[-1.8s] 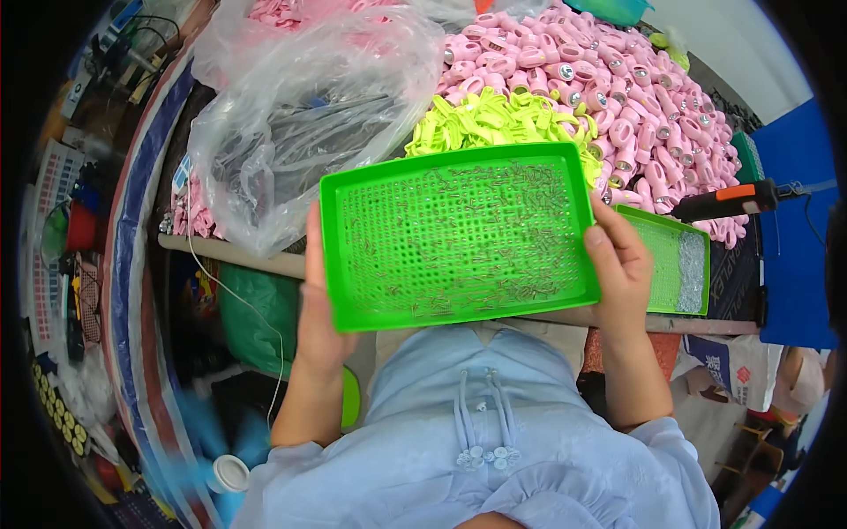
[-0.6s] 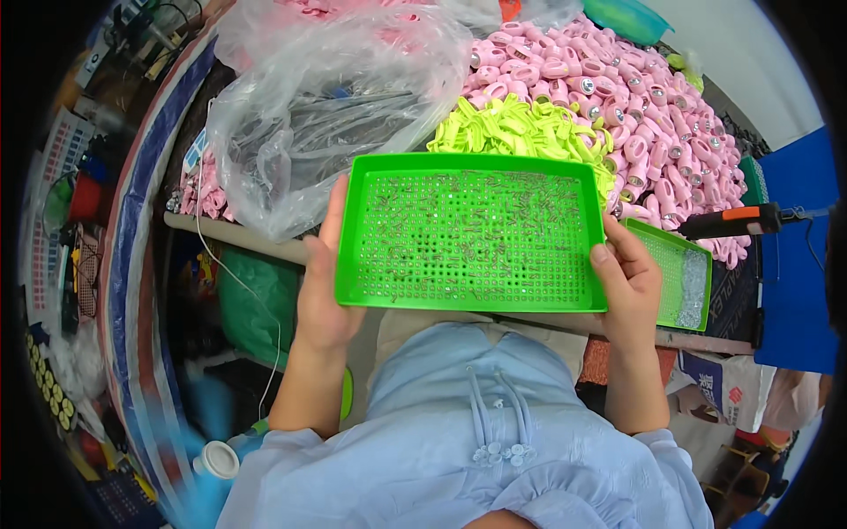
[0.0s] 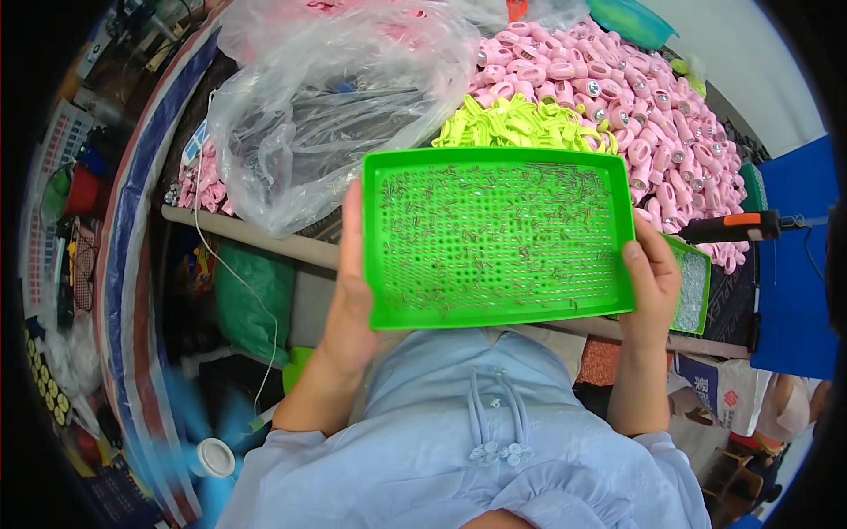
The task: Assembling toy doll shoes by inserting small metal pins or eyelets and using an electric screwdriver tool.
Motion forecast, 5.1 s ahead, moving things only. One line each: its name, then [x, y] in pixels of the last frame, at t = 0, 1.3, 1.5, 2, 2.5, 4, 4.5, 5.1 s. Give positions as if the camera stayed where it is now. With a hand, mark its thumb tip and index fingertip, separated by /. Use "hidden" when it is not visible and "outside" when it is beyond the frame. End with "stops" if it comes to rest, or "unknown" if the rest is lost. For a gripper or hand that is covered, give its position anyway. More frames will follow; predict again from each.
green perforated tray with dark screws: [498, 238] [500, 228] [491, 227] [485, 225] [486, 228] [485, 224] [501, 230] [486, 228]
left hand: [332, 265]/[356, 177] [338, 252]/[358, 176] [339, 253]/[359, 174] [321, 233]/[358, 175] [326, 240]/[350, 174] [322, 245]/[340, 164] [346, 251]/[354, 171] [345, 258]/[348, 178]
right hand: [622, 240]/[626, 204] [620, 233]/[629, 194] [615, 241]/[627, 199] [605, 233]/[605, 202] [609, 236]/[609, 204] [614, 237]/[616, 199] [617, 235]/[622, 196] [606, 253]/[621, 210]

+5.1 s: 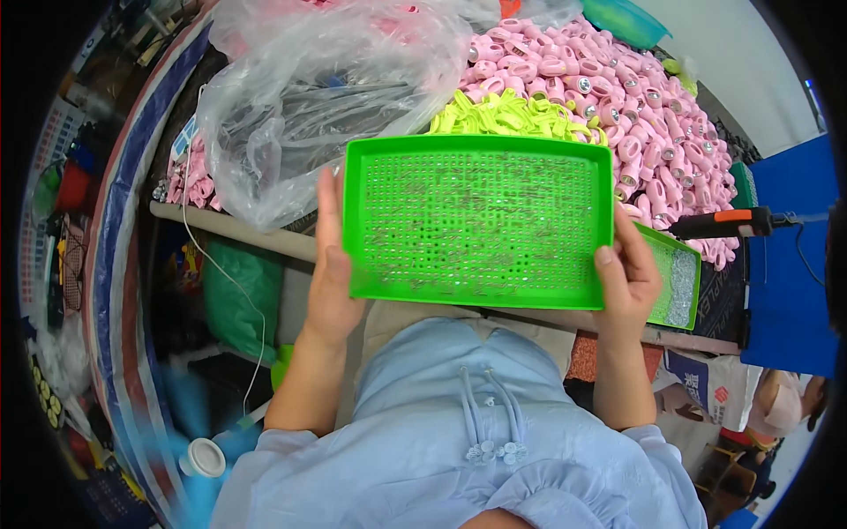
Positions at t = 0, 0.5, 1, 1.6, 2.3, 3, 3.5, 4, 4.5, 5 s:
green perforated tray with dark screws: [478, 221] [462, 222] [469, 227] [476, 215] [476, 216] [454, 232] [483, 231] [489, 239] [492, 239] [499, 233]
left hand: [335, 249]/[338, 170] [275, 235]/[317, 159] [298, 246]/[320, 162] [324, 248]/[326, 166] [331, 254]/[318, 161] [308, 250]/[299, 160] [388, 290]/[332, 172] [362, 290]/[334, 171] [366, 276]/[342, 172] [359, 273]/[350, 177]
right hand: [598, 248]/[613, 206] [589, 242]/[590, 206] [581, 241]/[585, 205] [599, 239]/[613, 193] [597, 240]/[609, 194] [578, 249]/[575, 213] [592, 247]/[606, 203] [593, 251]/[600, 215] [597, 250]/[604, 215] [598, 246]/[607, 207]

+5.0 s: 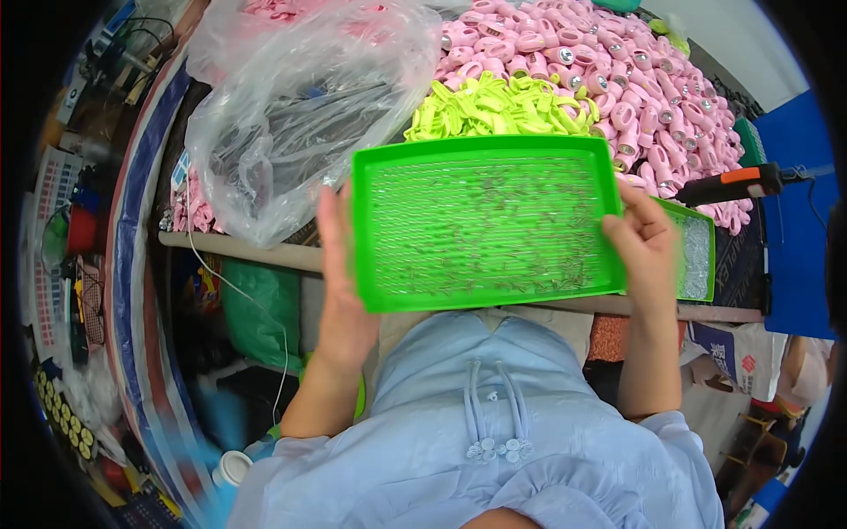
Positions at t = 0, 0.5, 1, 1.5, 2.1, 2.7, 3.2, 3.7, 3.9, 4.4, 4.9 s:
green perforated tray with dark screws: [488, 222] [486, 218] [474, 216] [458, 217] [468, 214] [497, 213] [499, 218] [485, 213] [486, 232] [482, 240] [481, 221]
left hand: [339, 282]/[333, 185] [332, 286]/[329, 181] [291, 256]/[319, 178] [270, 256]/[299, 174] [291, 271]/[309, 170] [381, 304]/[333, 178] [367, 291]/[331, 187] [366, 309]/[325, 188] [299, 281]/[322, 183] [285, 277]/[313, 186] [366, 347]/[278, 209]
right hand: [601, 223]/[606, 181] [607, 223]/[613, 181] [597, 221]/[603, 182] [575, 226]/[578, 189] [585, 228]/[592, 184] [610, 226]/[624, 179] [619, 232]/[633, 191] [609, 231]/[620, 189] [615, 229]/[613, 188] [607, 242]/[600, 201] [597, 241]/[620, 185]

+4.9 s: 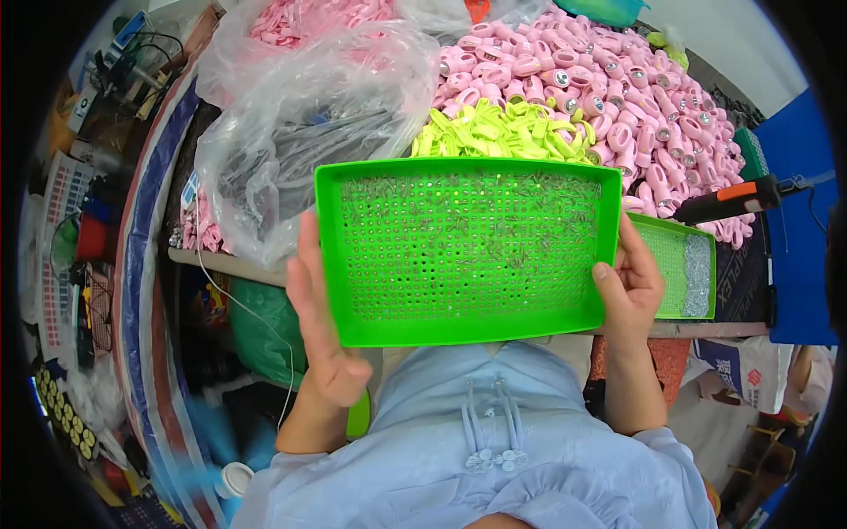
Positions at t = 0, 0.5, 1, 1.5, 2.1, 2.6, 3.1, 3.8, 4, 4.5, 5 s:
green perforated tray with dark screws: [470, 251] [489, 245] [492, 247] [482, 247] [506, 235] [511, 240] [474, 254] [463, 257] [454, 252] [496, 245] [491, 240]
left hand: [359, 370]/[279, 242] [336, 308]/[322, 208] [318, 301]/[323, 201] [329, 321]/[313, 210] [362, 302]/[346, 221] [367, 291]/[356, 220] [339, 282]/[328, 199] [319, 323]/[296, 210] unknown
right hand: [591, 265]/[613, 208] [602, 256]/[613, 202] [596, 254]/[603, 207] [586, 253]/[595, 203] [605, 249]/[617, 185] [616, 259]/[628, 198] [568, 262]/[575, 222] [557, 263]/[566, 218] [561, 260]/[569, 215] [590, 248]/[607, 196] [587, 248]/[602, 199]

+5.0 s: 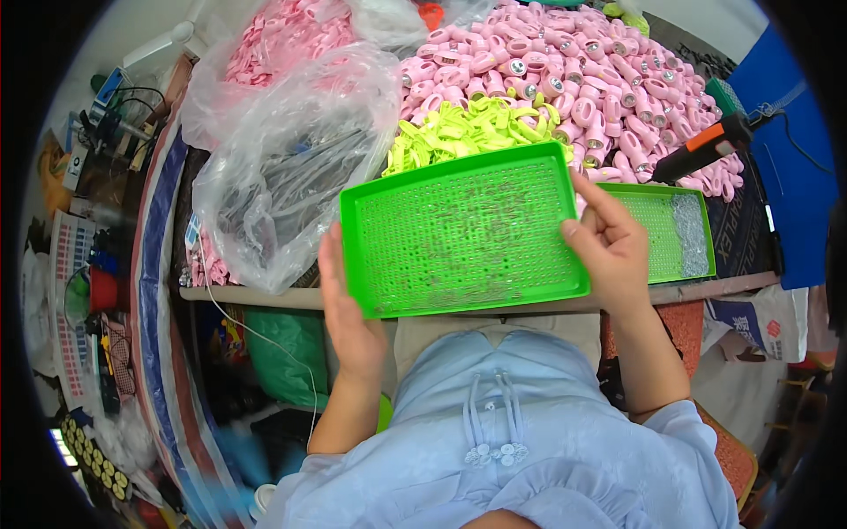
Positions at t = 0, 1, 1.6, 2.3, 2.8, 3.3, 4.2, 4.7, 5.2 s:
green perforated tray with dark screws: [464, 233] [430, 254] [420, 263] [510, 244] [699, 273] [699, 241] [693, 246] [685, 251] [684, 249]
left hand: [345, 299]/[328, 235] [258, 300]/[276, 234] [285, 375]/[228, 234] [429, 454]/[303, 271] [581, 326]/[608, 230] [601, 300]/[608, 280] [595, 292]/[601, 280] stops
right hand: [563, 224]/[570, 174] [540, 245]/[538, 199] [529, 245]/[529, 206] [604, 238]/[608, 201] [756, 273]/[754, 260] [749, 234]/[747, 223] [745, 238]/[744, 227] [737, 242]/[737, 230] [735, 237]/[736, 228]

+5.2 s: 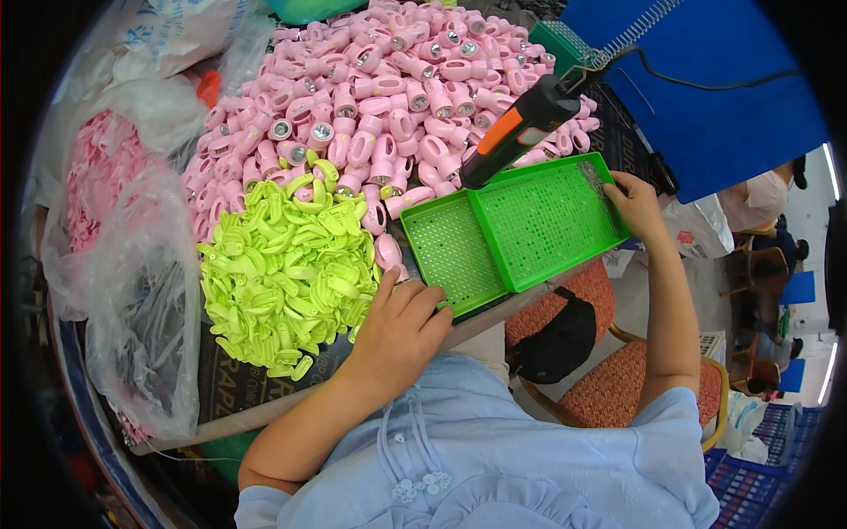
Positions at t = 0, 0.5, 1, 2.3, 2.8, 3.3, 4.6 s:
green perforated tray with dark screws: [549, 220] [551, 220] [548, 220] [569, 225] [545, 234] [537, 218] [535, 210]
black and orange electric screwdriver: [520, 130] [520, 130] [497, 99] [446, 164] [482, 183] [526, 187] [524, 200]
left hand: [441, 334]/[444, 316] [458, 226]/[444, 169] [483, 172]/[464, 130] [430, 249]/[421, 199] [456, 261]/[451, 214] [485, 258]/[482, 212] [373, 150]/[364, 139]
right hand: [607, 186]/[605, 174] [607, 183]/[604, 174] [606, 181]/[604, 174] [576, 139]/[572, 130] [495, 139]/[489, 134] [492, 136]/[480, 122] [589, 290]/[626, 265]

